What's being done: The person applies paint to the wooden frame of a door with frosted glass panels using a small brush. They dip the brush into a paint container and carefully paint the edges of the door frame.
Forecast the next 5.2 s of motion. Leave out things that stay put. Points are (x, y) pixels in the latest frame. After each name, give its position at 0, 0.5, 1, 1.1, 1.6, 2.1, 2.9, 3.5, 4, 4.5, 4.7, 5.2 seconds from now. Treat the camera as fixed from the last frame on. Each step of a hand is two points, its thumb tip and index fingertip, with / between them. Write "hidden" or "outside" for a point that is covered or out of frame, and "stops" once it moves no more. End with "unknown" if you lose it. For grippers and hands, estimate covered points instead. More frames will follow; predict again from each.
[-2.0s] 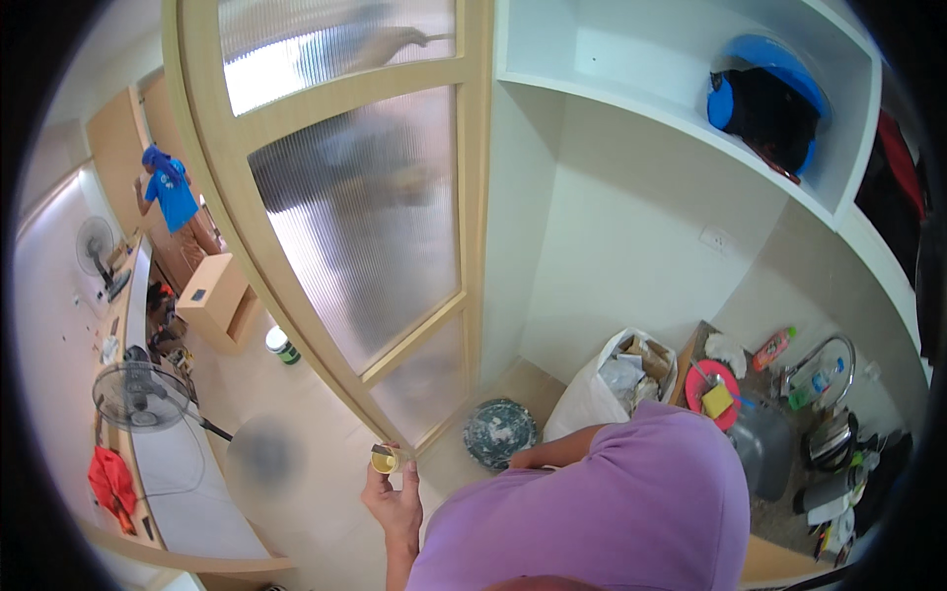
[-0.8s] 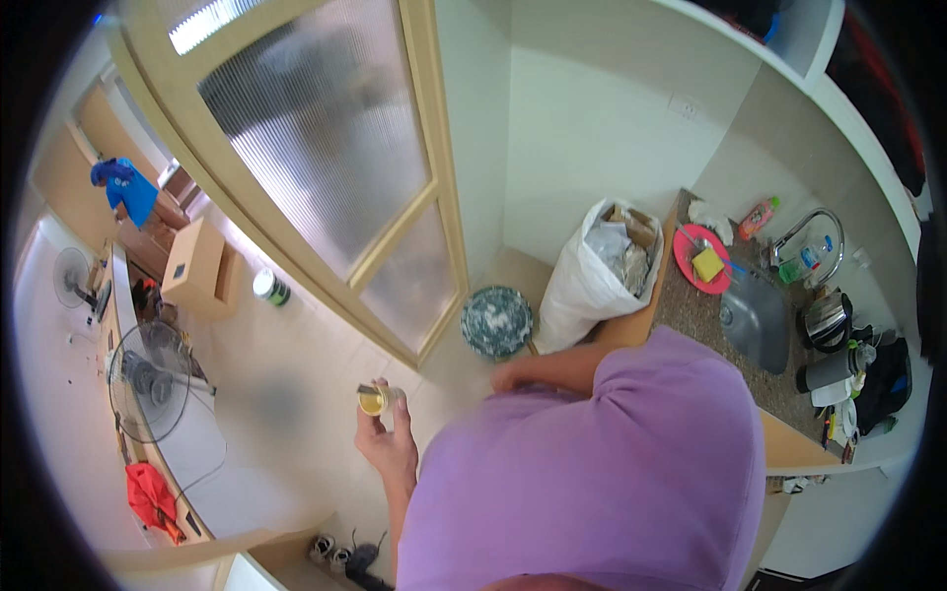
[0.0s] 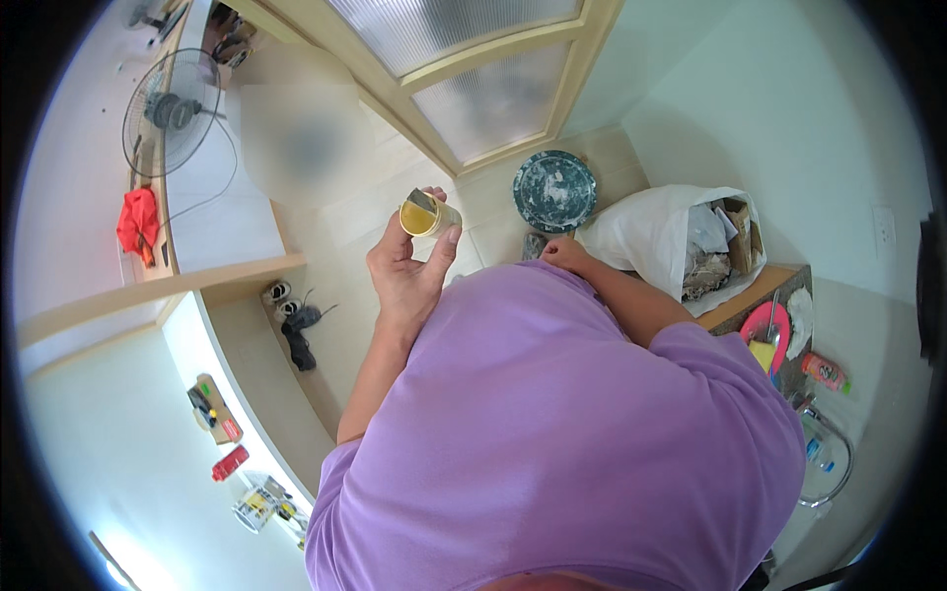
small yellow paint container with blade: (426, 216) (419, 259) (382, 326) (381, 335) (388, 283) (401, 225) (320, 216) (315, 247) (332, 237) (398, 203) (398, 200) (410, 194)
small thin paint brush: hidden hidden hidden hidden hidden hidden hidden hidden (481, 236) (457, 202) (446, 191) (434, 150)
left hand: (453, 230)/(433, 197) (447, 267)/(422, 238) (407, 335)/(388, 304) (406, 343)/(389, 313) (409, 299)/(397, 269) (428, 241)/(414, 209) (342, 228)/(332, 206) (330, 258)/(322, 242) (349, 240)/(338, 218) (410, 204)/(398, 190) (409, 200)/(397, 189) (421, 197)/(413, 190)
right hand: (539, 259)/(543, 259) (482, 261)/(486, 263) (408, 318)/(401, 326) (407, 323)/(398, 331) (404, 269)/(392, 262) (413, 226)/(404, 209) (447, 171)/(444, 185) (425, 210)/(430, 220) (484, 241)/(485, 246) (461, 207)/(464, 207) (451, 195)/(454, 194) (473, 175)/(474, 174)

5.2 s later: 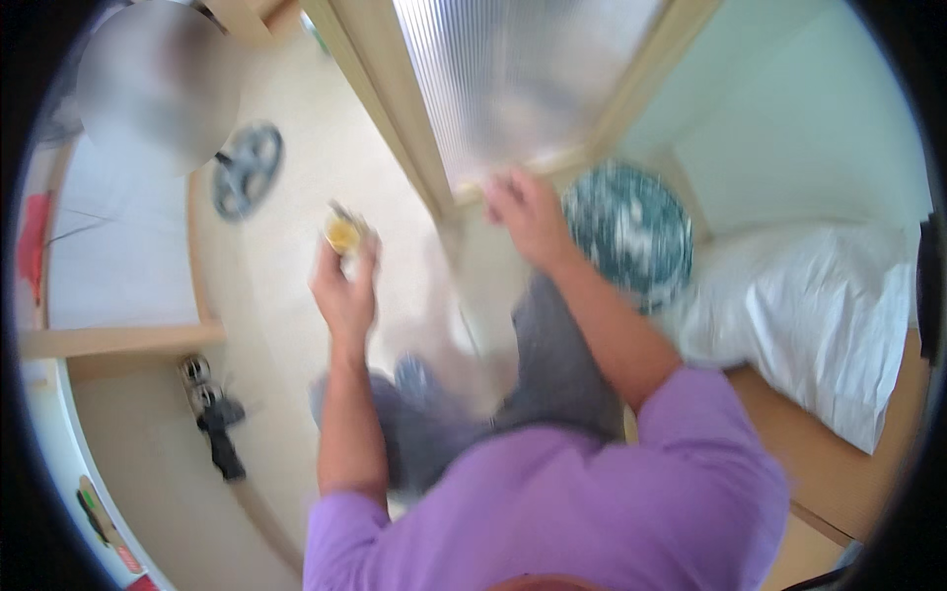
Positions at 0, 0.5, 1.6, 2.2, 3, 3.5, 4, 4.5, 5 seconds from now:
small thin paint brush: (397, 100) hidden outside outside outside outside outside hidden hidden
right hand: (484, 194)/(483, 194) outside outside outside outside outside outside (411, 7)/(430, 1) (505, 219)/(513, 224)

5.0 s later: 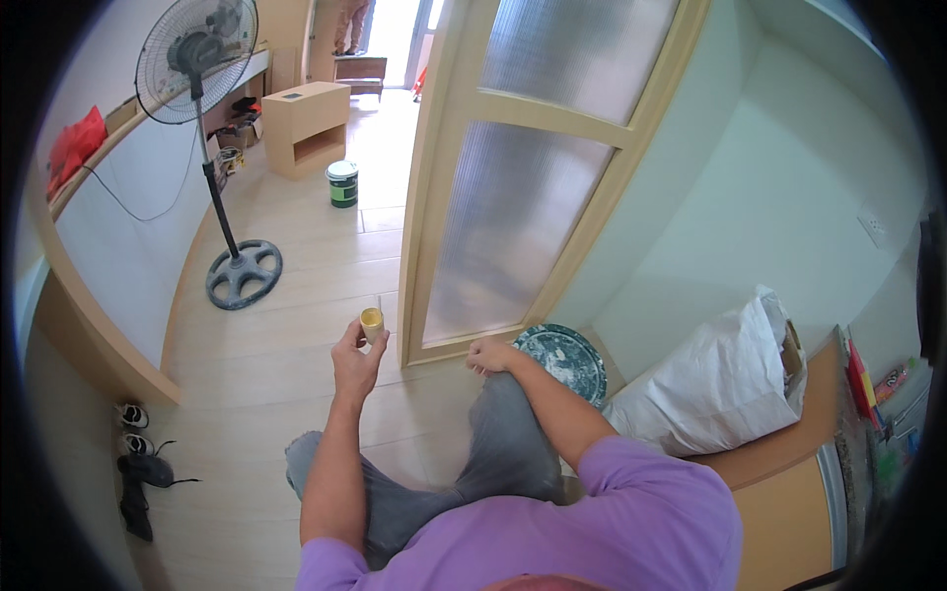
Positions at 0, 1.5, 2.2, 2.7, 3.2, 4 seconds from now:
small yellow paint container with blade: (371, 322) (375, 337) (368, 341) stops
small thin paint brush: hidden (470, 103) (467, 105) (466, 112) (464, 112) (469, 135)
left hand: (386, 333)/(373, 316) (386, 351)/(375, 331) stops
right hand: (468, 358)/(473, 364) (478, 109)/(484, 111) (475, 114)/(482, 115) (473, 115)/(482, 117) (472, 116)/(480, 117) (477, 139)/(485, 141)

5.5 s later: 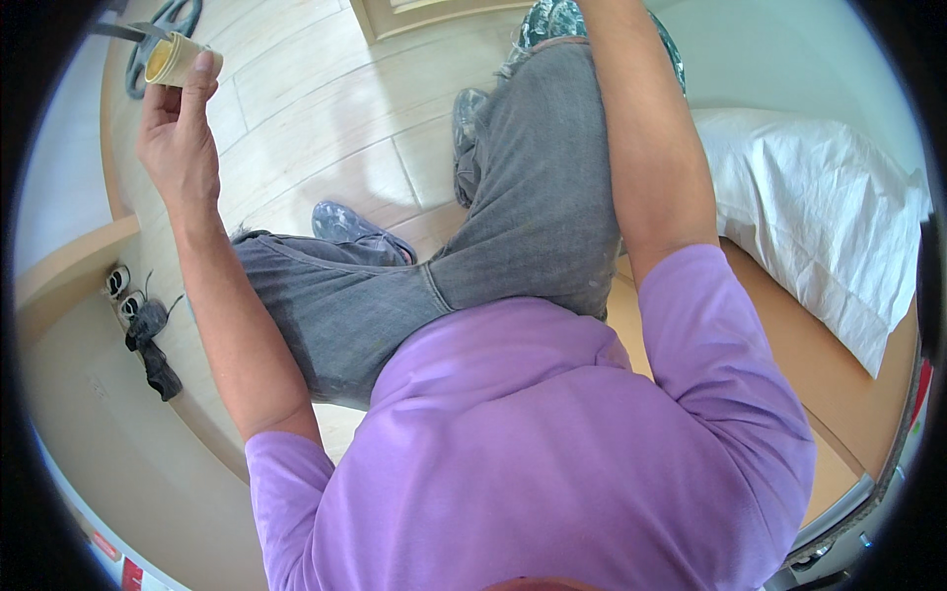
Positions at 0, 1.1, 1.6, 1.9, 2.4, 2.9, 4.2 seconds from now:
small yellow paint container with blade: (179, 62) (175, 64) (175, 61) (209, 56) (254, 47) (238, 53) (243, 51)
left hand: (202, 59)/(196, 50) (190, 61)/(196, 54) (196, 55)/(199, 49) (231, 55)/(228, 57) (271, 50)/(259, 42) (256, 57)/(244, 52) (263, 56)/(243, 46)
right hand: outside outside outside outside outside/(457, 3) (447, 22)/(452, 24) (454, 21)/(460, 24)

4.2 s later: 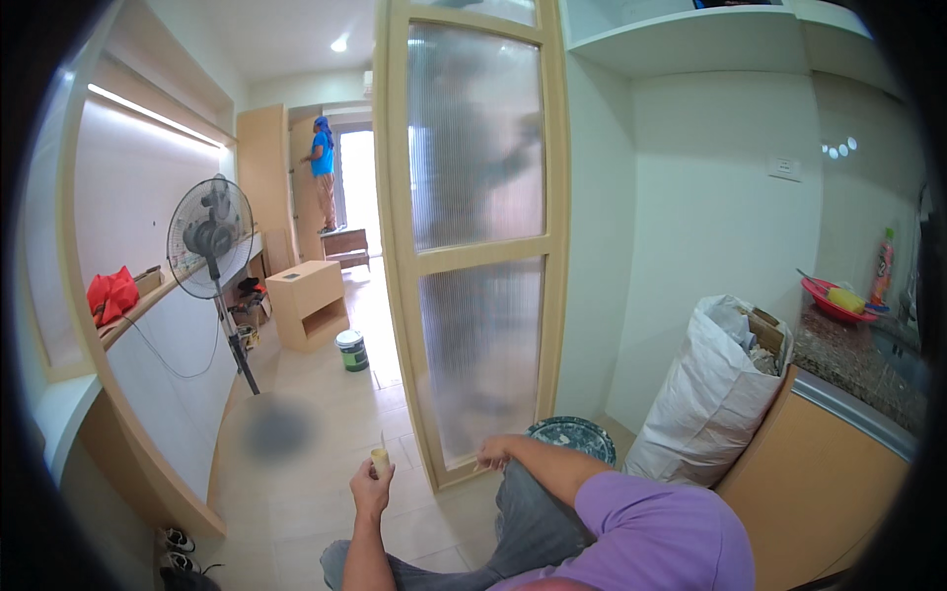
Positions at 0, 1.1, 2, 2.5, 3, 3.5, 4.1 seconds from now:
small yellow paint container with blade: (380, 461) (383, 466) (296, 301) (327, 249) (313, 266) (305, 258) (304, 263)
small thin paint brush: hidden hidden hidden (416, 14) (399, 26) stops
left hand: (392, 466)/(379, 459) (395, 472)/(379, 463) (314, 301)/(302, 300) (347, 252)/(334, 250) (336, 270)/(321, 266) (326, 261)/(314, 258) (325, 267)/(311, 263)
right hand: (481, 465)/(485, 467) (463, 529)/(461, 526) (455, 336)/(461, 346) (428, 14)/(431, 15) (408, 25)/(416, 28) stops

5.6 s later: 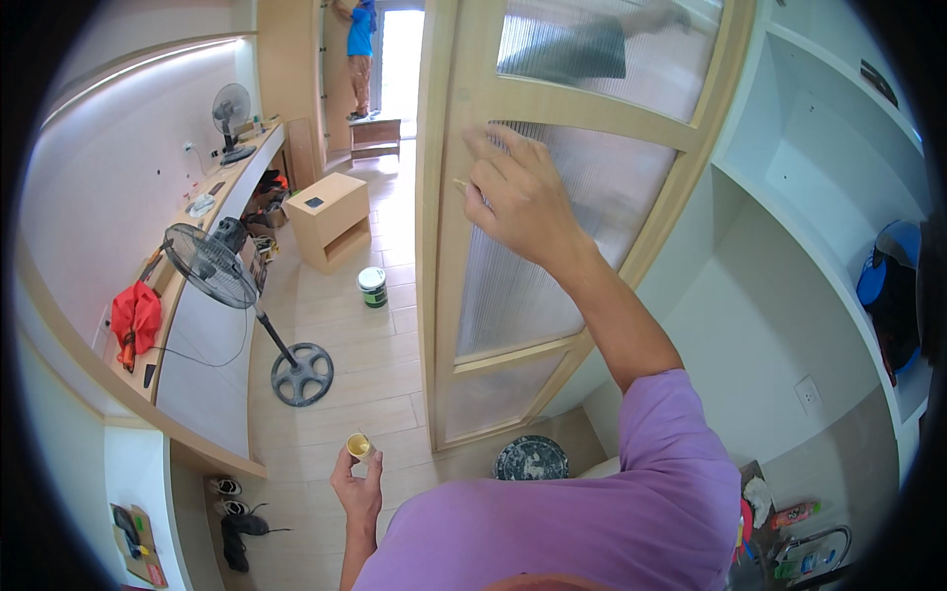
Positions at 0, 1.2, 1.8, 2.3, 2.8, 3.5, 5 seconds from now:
small thin paint brush: (460, 185) (471, 174) (477, 212) (483, 107) (480, 108) (481, 99) hidden
right hand: (477, 187)/(482, 177) (484, 177)/(489, 160) (498, 217)/(502, 212) (499, 110)/(508, 113) (495, 109)/(508, 111) (493, 98)/(506, 104) (449, 343)/(451, 345)

